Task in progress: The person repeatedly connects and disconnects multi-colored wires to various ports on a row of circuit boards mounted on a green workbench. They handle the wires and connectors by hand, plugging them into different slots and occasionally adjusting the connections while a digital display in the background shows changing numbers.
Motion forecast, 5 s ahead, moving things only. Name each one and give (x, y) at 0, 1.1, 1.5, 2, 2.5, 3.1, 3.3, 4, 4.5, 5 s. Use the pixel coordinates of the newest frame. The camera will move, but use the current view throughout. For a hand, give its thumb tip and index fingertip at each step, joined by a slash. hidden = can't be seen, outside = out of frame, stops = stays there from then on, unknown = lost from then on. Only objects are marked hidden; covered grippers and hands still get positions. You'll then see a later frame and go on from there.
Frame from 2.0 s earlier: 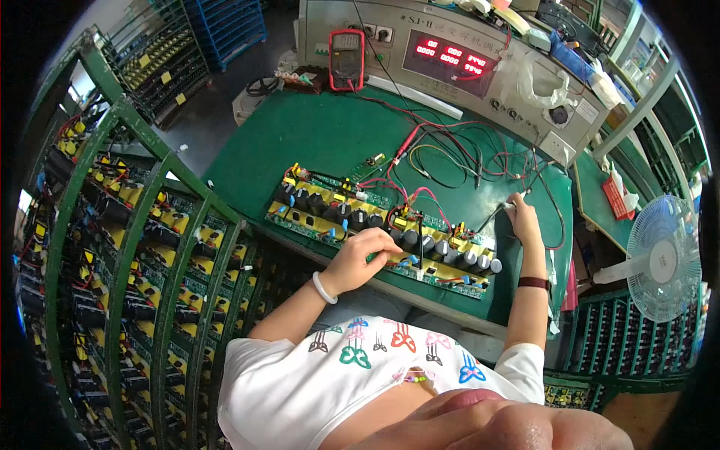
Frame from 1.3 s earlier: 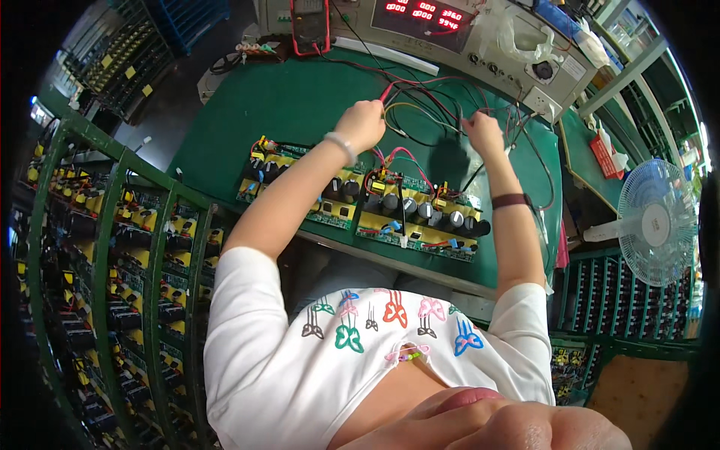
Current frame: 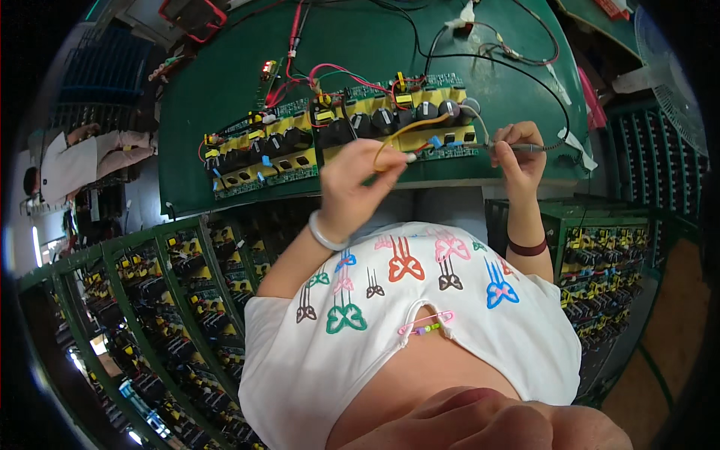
black test probe with cable: (518, 147) (492, 167) (492, 167) (492, 162) (498, 163) (519, 165) (515, 162) (515, 161) (507, 56) (483, 53)
yellow ground lead wire: (428, 121) (421, 122) (424, 122) (432, 121) (443, 122) (452, 118) (447, 117) (447, 120) (430, 107) (428, 102)
left hand: (397, 167)/(399, 154) (422, 174)/(429, 164) (422, 175)/(428, 164) (423, 174)/(431, 163) (427, 177)/(431, 166) (430, 175)/(431, 167) (426, 172)/(432, 164) (431, 175)/(432, 167) (428, 178)/(433, 166) (424, 179)/(427, 171)
right hand: (496, 143)/(510, 139) (464, 156)/(479, 155) (466, 155)/(481, 155) (468, 153)/(481, 154) (473, 151)/(483, 158) (496, 146)/(503, 151) (491, 145)/(504, 151) (494, 146)/(504, 155) (489, 60)/(488, 56) (469, 51)/(470, 55)

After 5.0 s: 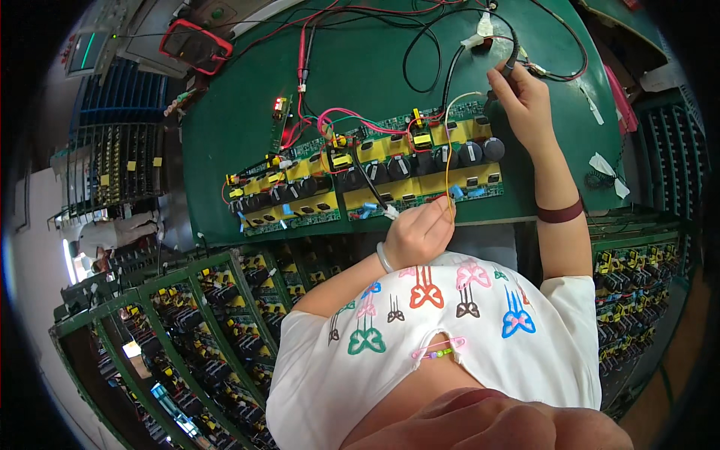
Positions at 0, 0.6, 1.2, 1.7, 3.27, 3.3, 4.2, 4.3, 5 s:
black test probe with cable: (505, 73) (511, 69) (503, 72) (483, 80) (491, 18) (489, 18) outside outside (440, 18)
yellow ground lead wire: (448, 141) (459, 135) (451, 139) (433, 149) (537, 127) (535, 124) (374, 16) (362, 17) (367, 34)
pink wire lead with connector: (351, 114) (351, 114) (351, 114) (351, 114) (351, 114) (351, 114) (351, 114) (351, 114) (333, 105)
left hand: (448, 216)/(450, 210) (455, 216)/(451, 216) (453, 218)/(454, 212) (451, 216)/(455, 207) (488, 190)/(493, 176) (486, 184)/(490, 171) (311, 50)/(310, 40) (309, 50)/(307, 38) (406, 121)/(413, 100)
right hand: (490, 72)/(492, 75) (493, 75)/(497, 78) (485, 77)/(483, 79) (467, 86)/(470, 86) (486, 39)/(485, 15) (483, 41)/(480, 16) outside outside (471, 35)/(461, 22)

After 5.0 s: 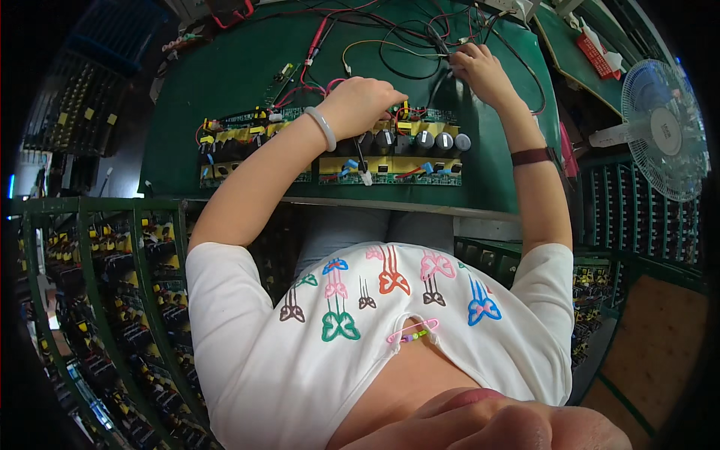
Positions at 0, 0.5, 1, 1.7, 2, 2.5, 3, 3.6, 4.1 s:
pink wire lead with connector: (336, 82) (342, 81) (343, 90) (299, 97) stops
left hand: (389, 115)/(400, 100) (381, 118)/(405, 107) (350, 87)/(350, 86) (313, 122)/(312, 116) (318, 119)/(312, 113) (317, 116)/(312, 108) (318, 118)/(311, 107) (321, 114)/(320, 106) (320, 117)/(321, 107)
right hand: (458, 67)/(454, 55) (470, 69)/(474, 65) (506, 61)/(502, 43) (403, 109)/(395, 99) (407, 113)/(400, 102) stops

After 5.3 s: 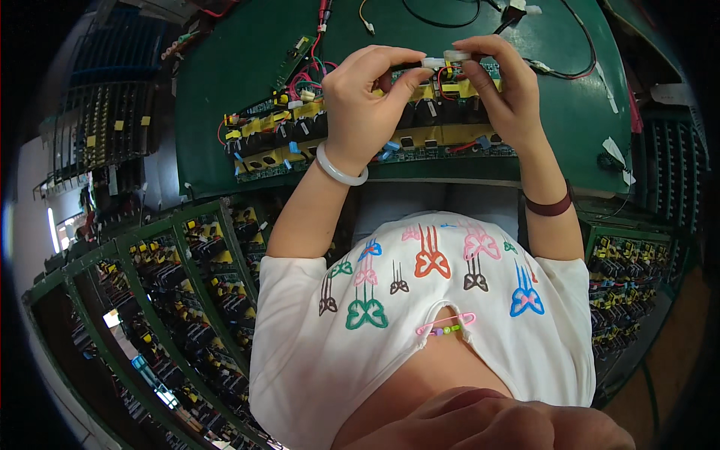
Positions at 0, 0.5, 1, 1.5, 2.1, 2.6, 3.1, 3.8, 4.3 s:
yellow ground lead wire: (362, 10) (362, 10) (362, 10) (362, 10) (362, 10) (362, 10) outside outside (378, 6)
black power cable with inline switch: (512, 13) (512, 13) (512, 13) (512, 13) (512, 13) (510, 12) (512, 8) (513, 7) outside
short black board lead with white plug: (432, 63) (432, 62) (435, 63) (438, 70) (422, 53) (391, 1) (423, 25) stops
red and black cable with white socket: (456, 55) (459, 58) (458, 60) (453, 70) (437, 52) (421, 24) stops
left hand: (424, 73)/(417, 59) (414, 73)/(413, 59) (421, 74)/(419, 61) (427, 80)/(419, 68) (410, 54)/(406, 43) (384, 10)/outside (379, 31)/(359, 22) (400, 14)/(398, 7) (403, 27)/(405, 23)
right hand: (465, 62)/(458, 43) (458, 69)/(454, 47) (461, 67)/(453, 50) (458, 72)/(448, 56) (454, 64)/(445, 40) (507, 11)/outside (506, 10)/outside (513, 12)/(512, 1) outside

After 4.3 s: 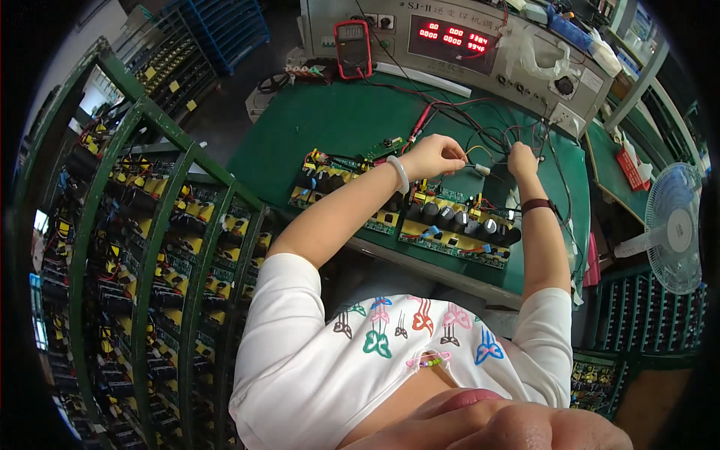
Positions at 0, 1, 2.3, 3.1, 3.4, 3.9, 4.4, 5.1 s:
black test probe with cable: (505, 143) (466, 274) (453, 277) (451, 274) (450, 273) (447, 268) (474, 274) (451, 278)
yellow ground lead wire: (478, 147) (435, 209) (425, 208) (428, 206) (427, 205) (423, 203) (439, 201) (431, 214)
black power cable with inline switch: (516, 160) (529, 174) stops
left hand: (463, 165)/(463, 163) (417, 261)/(422, 254) (408, 260)/(418, 253) (408, 258)/(414, 251) (409, 258)/(415, 251) (411, 259)/(417, 251) (405, 253)/(406, 247) (412, 260)/(414, 253)
right hand: (512, 150)/(515, 149) (447, 260)/(456, 256) (439, 263)/(443, 259) (438, 262)/(444, 259) (438, 262)/(443, 258) (437, 262)/(443, 254) (452, 262)/(460, 258) (432, 266)/(444, 259)

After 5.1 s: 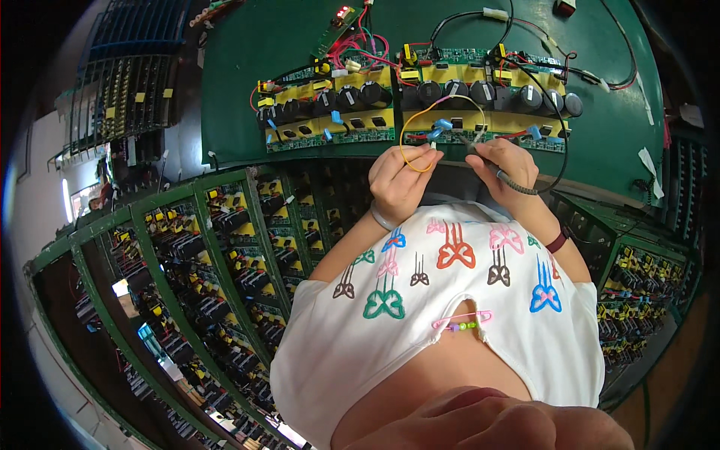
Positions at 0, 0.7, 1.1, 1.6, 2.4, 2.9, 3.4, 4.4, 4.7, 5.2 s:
black test probe with cable: (495, 170) (494, 171) (494, 170) (493, 170) (518, 175) (515, 176) (530, 179) (509, 40) stops
yellow ground lead wire: (428, 107) (423, 104) (424, 99) (420, 99) (434, 94) (435, 98) (435, 96) (422, 78) (422, 83) (420, 83)
right hand: (465, 160)/(477, 149) (465, 159)/(474, 150) (466, 159)/(474, 149) (468, 157)/(474, 148) (494, 153)/(501, 155) (494, 152)/(498, 153) (507, 158)/(511, 158) (493, 45)/(498, 41) stops

